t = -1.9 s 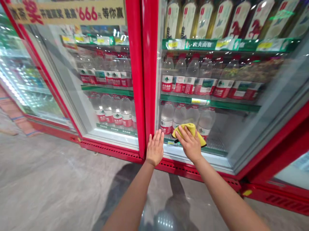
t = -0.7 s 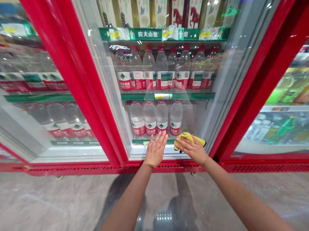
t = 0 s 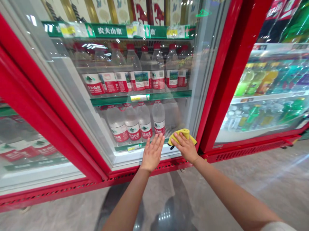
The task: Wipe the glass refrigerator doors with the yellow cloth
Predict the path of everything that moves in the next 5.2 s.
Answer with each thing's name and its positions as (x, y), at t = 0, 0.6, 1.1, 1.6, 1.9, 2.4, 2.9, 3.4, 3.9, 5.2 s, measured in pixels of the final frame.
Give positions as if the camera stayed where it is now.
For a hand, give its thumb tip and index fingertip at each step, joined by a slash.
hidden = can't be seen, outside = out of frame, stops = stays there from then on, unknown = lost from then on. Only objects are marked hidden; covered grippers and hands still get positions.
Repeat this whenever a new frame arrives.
yellow cloth with black trim: (182, 137) (194, 131) (199, 133) (199, 143) (190, 142) (180, 148) (173, 149) (150, 152) (140, 151) (120, 158)
left hand: (158, 149)/(164, 137) (165, 151)/(172, 140) (166, 152)/(174, 140) (165, 154)/(173, 143) (161, 157)/(171, 148) (148, 164)/(158, 156) (132, 170)/(141, 158) (126, 177)/(134, 161) (115, 183)/(123, 166) (100, 193)/(99, 174)
right hand: (179, 142)/(170, 139) (191, 139)/(185, 131) (196, 143)/(196, 132) (199, 150)/(198, 138) (188, 151)/(182, 140) (175, 157)/(168, 153) (168, 159)/(160, 156) (145, 163)/(140, 163) (139, 164)/(128, 162) (117, 171)/(104, 170)

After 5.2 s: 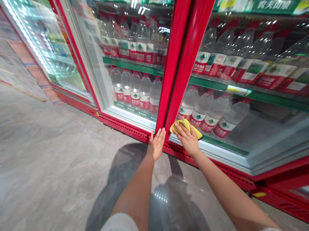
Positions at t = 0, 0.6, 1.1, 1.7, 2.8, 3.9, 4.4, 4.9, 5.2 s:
yellow cloth with black trim: (185, 129) (184, 130) (177, 132) (175, 139) (196, 147) (235, 156) (251, 160) (259, 169) (274, 162)
left hand: (161, 144)/(166, 132) (160, 143)/(166, 131) (159, 145)/(164, 134) (158, 149)/(164, 138) (167, 150)/(176, 141) (199, 154)/(213, 151) (211, 157)/(225, 156) (216, 157)/(231, 156) (218, 158)/(233, 156)
right hand: (179, 138)/(171, 131) (180, 139)/(173, 134) (171, 138)/(163, 133) (168, 146)/(161, 141) (191, 153)/(182, 149) (231, 164)/(221, 158) (240, 165)/(233, 156) (251, 173)/(242, 163) (262, 168)/(259, 156)

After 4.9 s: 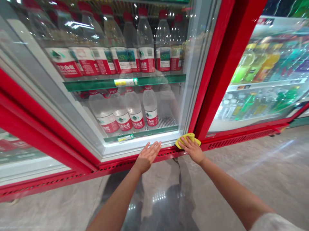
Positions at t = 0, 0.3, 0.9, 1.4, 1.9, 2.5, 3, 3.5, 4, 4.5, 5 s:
yellow cloth with black trim: (188, 141) (191, 131) (186, 140) (185, 135) (189, 140) (213, 124) (215, 117) (219, 118) (222, 115) (223, 100) (219, 110)
left hand: (153, 155)/(162, 147) (157, 153)/(167, 144) (156, 154)/(165, 144) (157, 153)/(167, 143) (163, 151)/(173, 142) (188, 139)/(198, 130) (199, 124)/(207, 115) (198, 127)/(204, 117) (201, 128)/(205, 117) (200, 129)/(205, 117) (198, 133)/(206, 121)
right hand: (186, 147)/(177, 143) (189, 139)/(181, 132) (186, 145)/(178, 138) (185, 139)/(175, 133) (188, 145)/(179, 138) (211, 131)/(203, 125) (211, 125)/(207, 120) (217, 124)/(212, 119) (222, 120)/(213, 117) (218, 107)/(211, 102) (214, 117)/(208, 112)

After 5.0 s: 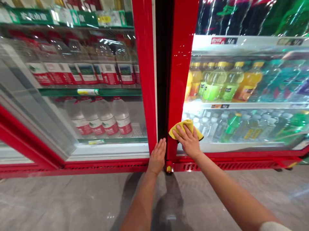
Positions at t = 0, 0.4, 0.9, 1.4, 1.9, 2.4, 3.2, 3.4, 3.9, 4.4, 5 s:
yellow cloth with black trim: (186, 131) (180, 152) (214, 153) (206, 142) (195, 135) (198, 137) (203, 153) (203, 151) (227, 147) (229, 147) (236, 146)
left hand: (161, 153)/(167, 142) (163, 156)/(171, 144) (169, 156)/(179, 145) (169, 156)/(179, 144) (168, 153)/(177, 140) (167, 153)/(176, 140) (173, 159)/(183, 148) (176, 157)/(186, 147) (185, 157)/(197, 149) (194, 158)/(206, 152) (203, 158)/(219, 154)
right hand: (181, 138)/(172, 131) (174, 160)/(167, 156) (210, 159)/(200, 156) (201, 150)/(193, 145) (189, 143)/(182, 137) (194, 143)/(186, 136) (198, 160)/(190, 156) (199, 158)/(191, 155) (223, 154)/(214, 145) (221, 149)/(233, 141) (232, 137)/(235, 133)

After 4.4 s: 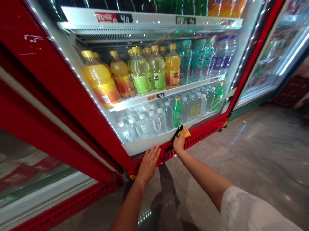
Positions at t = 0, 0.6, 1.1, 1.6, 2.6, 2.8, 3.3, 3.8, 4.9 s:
yellow cloth with black trim: (181, 134) (186, 131) (200, 120) (201, 121) (207, 117) (217, 112) (222, 108) (227, 104) (218, 111)
left hand: (151, 161)/(161, 149) (157, 158)/(170, 147) (178, 146)/(184, 135) (181, 143)/(187, 132) (189, 134)/(195, 126) (189, 132)/(195, 127) (197, 126)/(203, 119) (203, 121)/(209, 117) (204, 123)/(210, 117)
right hand: (176, 138)/(183, 127) (181, 124)/(183, 120) (194, 122)/(202, 115) (195, 123)/(200, 114) (204, 119)/(208, 111) (213, 112)/(218, 105) unknown

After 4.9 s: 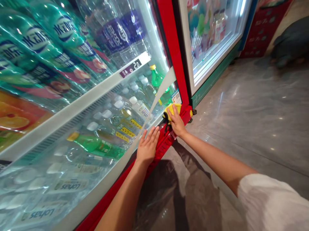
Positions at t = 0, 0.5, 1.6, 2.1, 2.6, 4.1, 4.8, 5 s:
yellow cloth with black trim: (172, 113) (170, 114) (152, 136) (124, 167) (112, 191) outside outside outside
left hand: (155, 144)/(161, 131) (141, 160)/(150, 147) (105, 208)/(115, 191) outside/(102, 213) outside outside outside outside
right hand: (171, 120)/(165, 108) (166, 121)/(162, 110) (149, 137)/(153, 123) (123, 176)/(117, 163) (108, 198)/(101, 189) outside outside outside

